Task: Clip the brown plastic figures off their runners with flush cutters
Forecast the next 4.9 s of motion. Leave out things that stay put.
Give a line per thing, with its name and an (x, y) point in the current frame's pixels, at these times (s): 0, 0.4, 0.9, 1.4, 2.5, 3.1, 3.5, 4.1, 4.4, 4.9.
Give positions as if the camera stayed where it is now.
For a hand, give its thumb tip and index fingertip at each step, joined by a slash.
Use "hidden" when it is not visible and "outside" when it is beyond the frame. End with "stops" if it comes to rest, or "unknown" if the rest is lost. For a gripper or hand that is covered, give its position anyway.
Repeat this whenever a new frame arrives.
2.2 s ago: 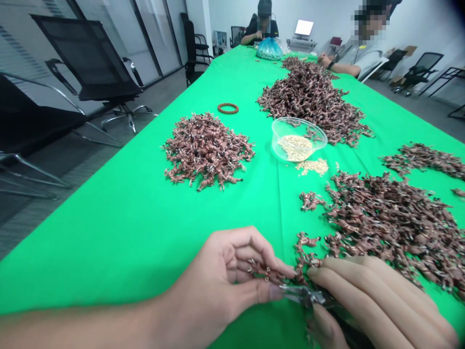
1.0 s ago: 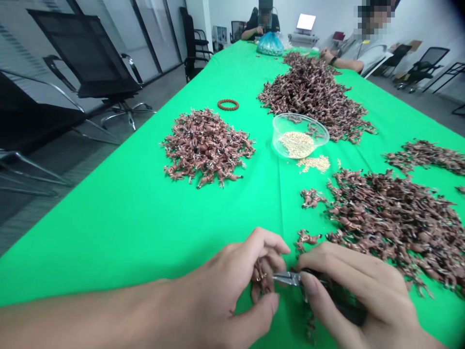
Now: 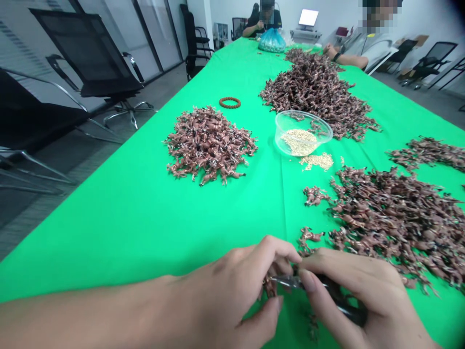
black-handled flush cutters: (309, 285) (315, 286) (321, 274) (321, 268) (320, 272) (321, 271) (318, 274) (318, 269) stops
brown plastic figure: (270, 284) (270, 282) (274, 255) (270, 252) (265, 249) (271, 255) (270, 259) (272, 262) (270, 260) (267, 258)
left hand: (283, 304)/(305, 271) (282, 304)/(302, 270) (295, 288)/(283, 246) (291, 278)/(282, 255) (285, 267)/(287, 253) (287, 265)/(290, 251) (279, 262)/(282, 259) (285, 266)/(282, 264) (289, 268)/(280, 263) (287, 267)/(276, 263)
right hand: (304, 278)/(304, 288) (305, 278)/(307, 296) (309, 263)/(309, 277) (314, 263)/(308, 262) (313, 267)/(307, 261) (313, 267)/(308, 260) (319, 268)/(311, 260) (317, 268)/(312, 256) stops

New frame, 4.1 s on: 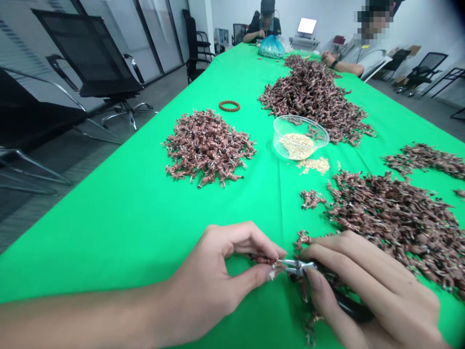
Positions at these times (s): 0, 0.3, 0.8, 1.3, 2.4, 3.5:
black-handled flush cutters: (314, 271) (314, 271) (313, 271) (317, 255) (342, 236) (386, 194)
brown plastic figure: (269, 264) (267, 262) (264, 260) (247, 210) hidden hidden
small cluster of brown plastic figures: hidden hidden hidden (321, 293) (321, 293) (338, 272)
left hand: (281, 268)/(278, 266) (285, 270)/(276, 265) (283, 269)/(272, 265) (258, 213)/(256, 210) (243, 161)/(228, 121) (343, 318)/(340, 232)
right hand: (312, 270)/(308, 258) (311, 268)/(306, 258) (311, 269)/(305, 259) (320, 252)/(312, 250) (339, 235)/(334, 236) (401, 189)/(369, 199)

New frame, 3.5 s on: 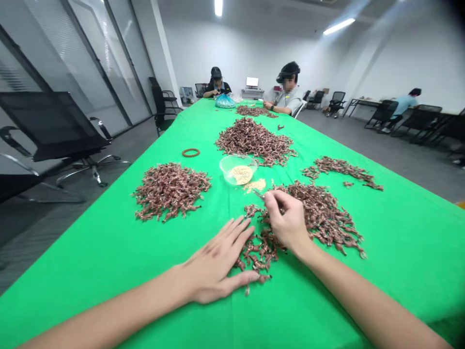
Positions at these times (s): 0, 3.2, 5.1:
small elongated heap of brown plastic figures: (340, 170) hidden (318, 206)

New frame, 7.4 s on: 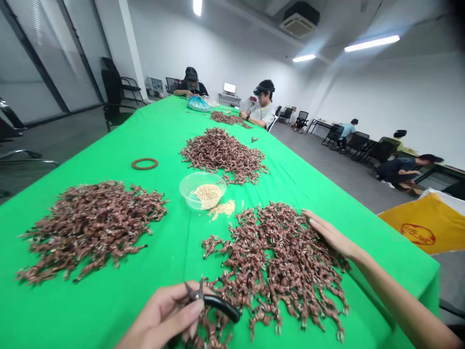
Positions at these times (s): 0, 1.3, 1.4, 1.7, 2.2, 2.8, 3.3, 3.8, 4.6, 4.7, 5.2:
black-handled flush cutters: (206, 303) (158, 294) (158, 294) (160, 297) (176, 291) (207, 282) (226, 250) (227, 266) (193, 322) (186, 333) outside
brown plastic figure: hidden hidden hidden hidden hidden hidden (205, 308) (191, 306) outside outside outside
small cluster of brown plastic figures: (207, 330) (196, 342) (200, 329) (211, 306) hidden hidden hidden hidden hidden hidden hidden
left hand: (203, 301)/(210, 298) (163, 268)/(162, 298) (164, 269)/(164, 299) (164, 275)/(171, 296) (185, 290)/(192, 302) (201, 309)/(202, 284) (204, 301)/(203, 284) (202, 323)/(201, 296) (150, 345)/(154, 332) outside/(151, 339) outside
right hand: (309, 222)/(302, 211) outside/(185, 311) outside/(192, 302) (201, 335)/(207, 278) (163, 329)/(190, 245) (192, 306)/(214, 246) (225, 265)/(216, 253) (232, 275)/(215, 272) (193, 333)/(184, 323) (187, 345)/(182, 329) outside/(184, 330)

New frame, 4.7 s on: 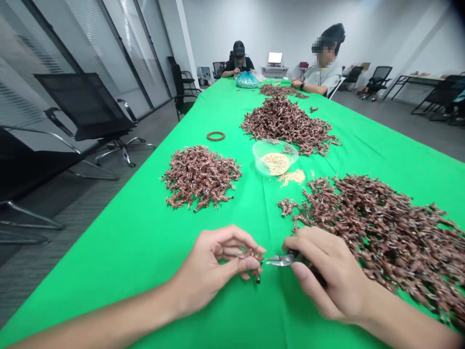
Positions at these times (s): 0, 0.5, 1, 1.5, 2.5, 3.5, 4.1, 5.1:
black-handled flush cutters: (292, 259) (287, 272) (287, 278) (285, 279) (289, 265) (291, 258) (284, 275) (281, 288)
brown plastic figure: (254, 262) (251, 277) (251, 285) (251, 286) (253, 265) (234, 255) (244, 268) (250, 278)
left hand: (264, 263)/(260, 254) (260, 281)/(253, 268) (259, 290)/(252, 265) (260, 291)/(252, 271) (263, 281)/(256, 258) (258, 267)/(258, 247) (262, 305)/(251, 272) (265, 316)/(269, 282)
right hand: (295, 267)/(286, 255) (283, 280)/(285, 257) (280, 289)/(283, 262) (279, 291)/(284, 268) (280, 269)/(281, 260) (286, 263)/(285, 257) (277, 283)/(280, 263) (278, 292)/(281, 277)

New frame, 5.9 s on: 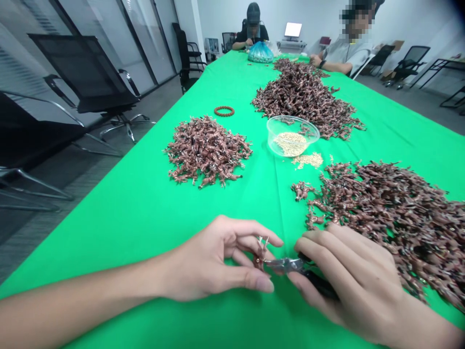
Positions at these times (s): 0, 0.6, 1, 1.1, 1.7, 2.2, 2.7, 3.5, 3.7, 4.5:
black-handled flush cutters: (298, 267) (296, 271) (300, 268) (299, 267) (302, 259) (320, 243) (327, 243) (376, 198) (378, 198) (379, 206)
brown plastic figure: (262, 254) (261, 259) (262, 257) (262, 256) (261, 249) (252, 225) hidden hidden hidden hidden
left hand: (279, 298)/(286, 250) (278, 308)/(288, 258) (280, 301)/(286, 257) (280, 298)/(286, 256) (279, 288)/(281, 248) (275, 242)/(266, 226) (227, 119)/(216, 101) (338, 248)/(323, 220) (329, 239)/(315, 224) (308, 217)/(311, 209)
right hand: (293, 275)/(298, 254) (294, 275)/(302, 261) (293, 272)/(292, 257) (292, 270)/(289, 260) (294, 262)/(296, 264) (313, 245)/(303, 241) (321, 246)/(310, 244) (395, 198)/(349, 205) (400, 200)/(348, 201) (391, 210)/(353, 201)

